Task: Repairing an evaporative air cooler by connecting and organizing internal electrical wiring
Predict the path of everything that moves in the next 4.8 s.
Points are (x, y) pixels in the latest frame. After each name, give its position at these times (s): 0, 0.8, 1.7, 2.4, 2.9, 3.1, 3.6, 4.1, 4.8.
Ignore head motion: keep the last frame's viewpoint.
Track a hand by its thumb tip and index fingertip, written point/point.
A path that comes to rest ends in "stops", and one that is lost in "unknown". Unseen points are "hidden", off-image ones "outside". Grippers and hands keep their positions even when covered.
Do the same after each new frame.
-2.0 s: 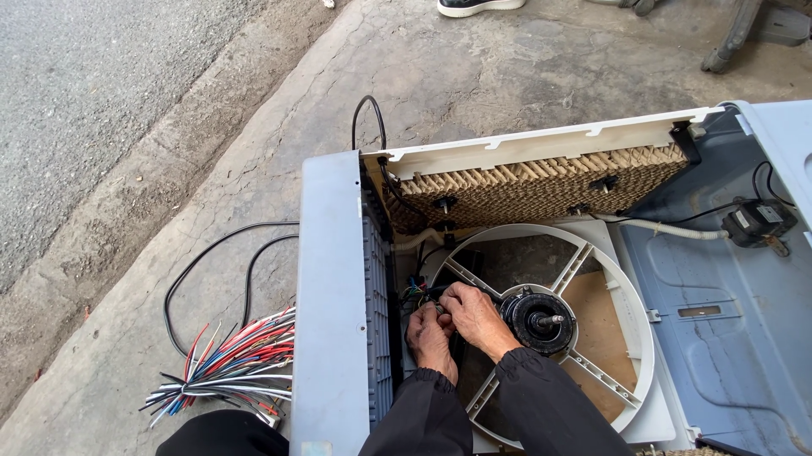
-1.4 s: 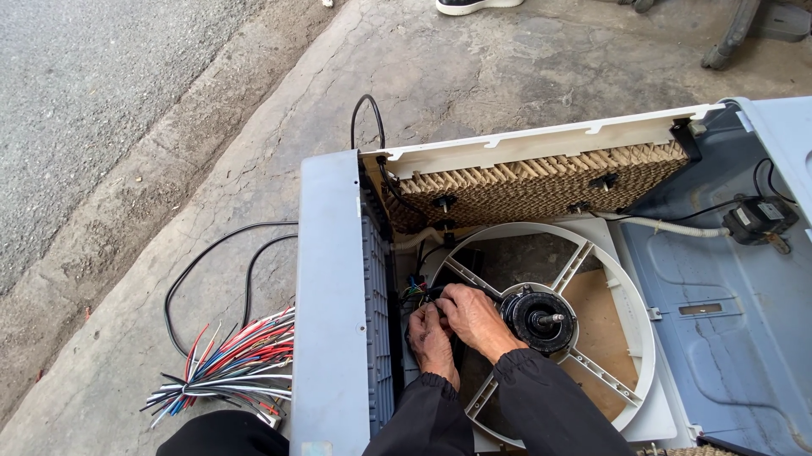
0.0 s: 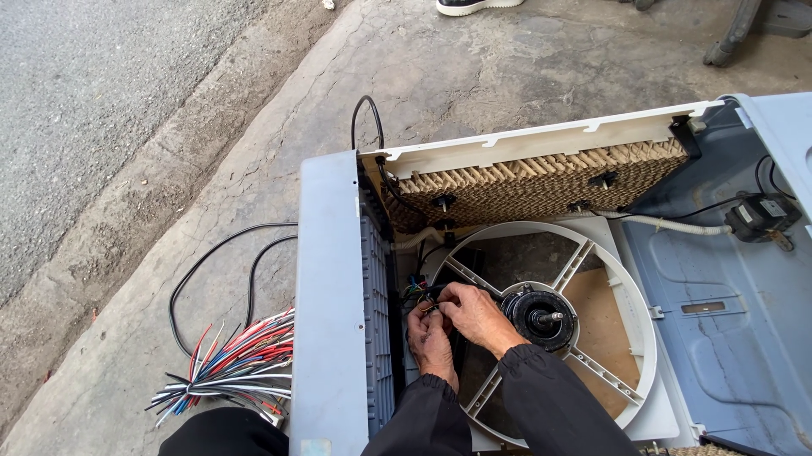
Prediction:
left hand: (435, 313)/(430, 304) (436, 314)/(432, 304) (441, 314)/(435, 303) (430, 306)/(438, 307) (433, 313)/(441, 312) (434, 316)/(440, 318) (431, 317)/(438, 316) (425, 316)/(439, 313) (420, 318)/(433, 312)
right hand: (444, 304)/(440, 307) (442, 300)/(449, 309) (445, 300)/(449, 308) (446, 296)/(450, 313) (437, 299)/(439, 306) (442, 294)/(447, 294) (447, 283)/(441, 278) (463, 296)/(450, 293) (449, 314)/(447, 315)

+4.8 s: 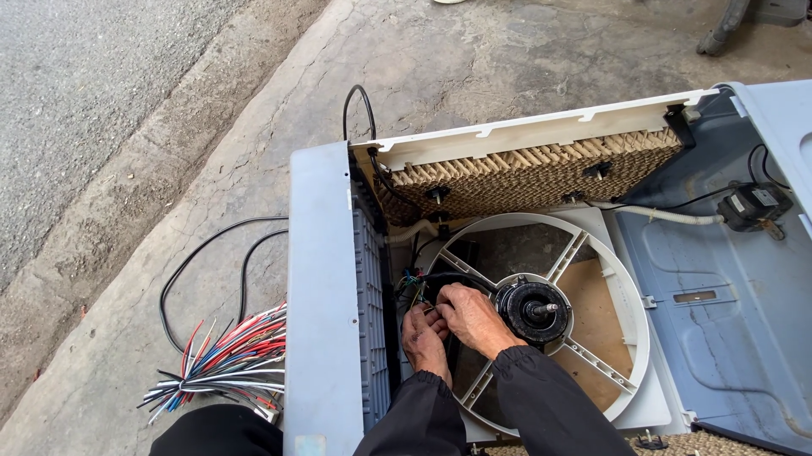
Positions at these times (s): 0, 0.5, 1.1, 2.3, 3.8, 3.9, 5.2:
left hand: (415, 310)/(428, 304) (415, 310)/(429, 306) (410, 314)/(427, 314) (415, 308)/(418, 303) (430, 321)/(431, 333) (431, 324)/(433, 335) (422, 308)/(431, 302)
right hand: (444, 307)/(442, 308) (441, 308)/(439, 309) (448, 301)/(449, 306) (469, 270)/(467, 275) (425, 298)/(434, 306) (416, 291)/(419, 301) (440, 309)/(436, 306)

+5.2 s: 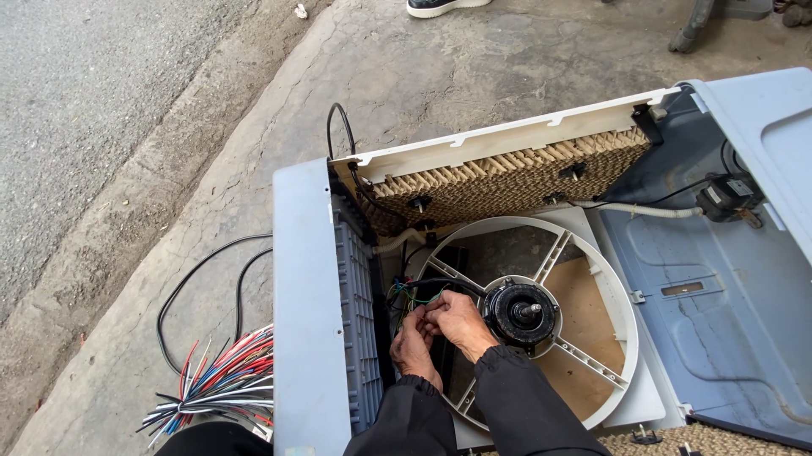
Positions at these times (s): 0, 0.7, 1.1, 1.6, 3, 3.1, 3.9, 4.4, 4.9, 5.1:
bunch of colored motor wires: (411, 296) (410, 293) (409, 293) (409, 294) (421, 280) stops
left hand: (413, 315)/(422, 309) (410, 309)/(414, 304) (405, 309)/(411, 302) (403, 310)/(401, 306) (410, 294)/(417, 296) (411, 294)/(418, 296) (409, 293)/(415, 289) (416, 284)/(409, 278) (414, 287)/(420, 286) (414, 287)/(419, 287)
right hand: (429, 315)/(425, 312) (429, 319)/(424, 312) (427, 314)/(425, 319) (426, 311)/(423, 312) (430, 299)/(425, 295) (428, 300)/(425, 296) (432, 296)/(427, 300) (433, 298)/(428, 301) (437, 295)/(432, 298) (432, 288)/(426, 289)

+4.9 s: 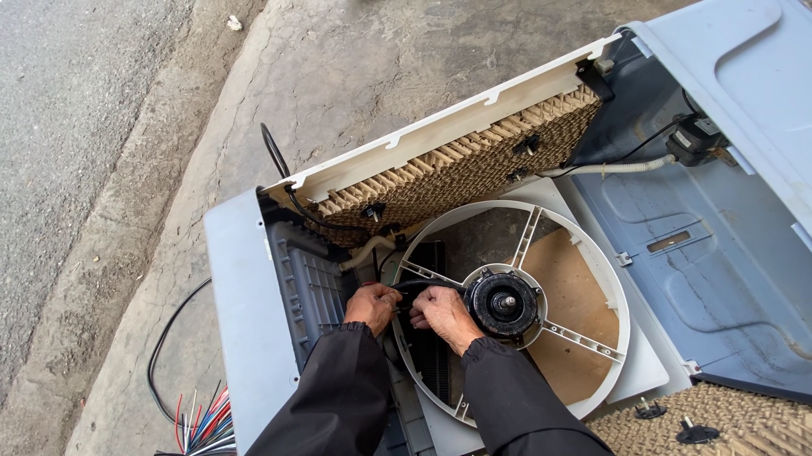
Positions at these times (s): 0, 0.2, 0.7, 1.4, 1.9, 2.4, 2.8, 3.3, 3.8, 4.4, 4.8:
left hand: (392, 296)/(399, 293) (392, 296)/(398, 295) (380, 285)/(379, 283) (392, 299)/(398, 293) (391, 307)/(400, 302) (388, 307)/(397, 300) (389, 309)/(396, 305) stops
right hand: (413, 303)/(410, 307) (404, 298)/(401, 299) (397, 318)/(396, 306) (408, 307)/(402, 310) (405, 304)/(404, 303) (404, 303)/(401, 306) (406, 304)/(403, 307) (407, 302)/(405, 305) (408, 322)/(400, 298) (405, 311)/(404, 318) (408, 323)/(406, 299)

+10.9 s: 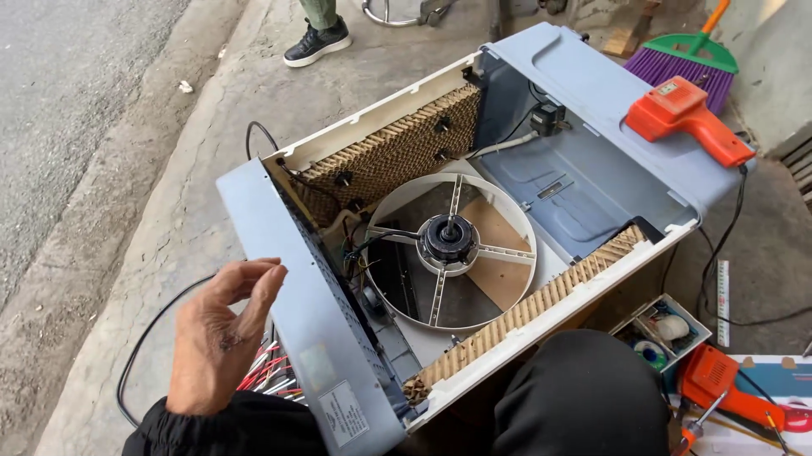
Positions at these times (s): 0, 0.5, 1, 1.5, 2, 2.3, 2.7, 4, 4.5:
red-handled scissors: hidden (634, 314) (387, 284) stops
left hand: (278, 276)/(282, 278) (254, 271)/(267, 270) (186, 252)/(197, 242) (213, 261)/(217, 248) (221, 259)/(228, 248) (230, 261)/(238, 250) (234, 263)/(240, 253) stops

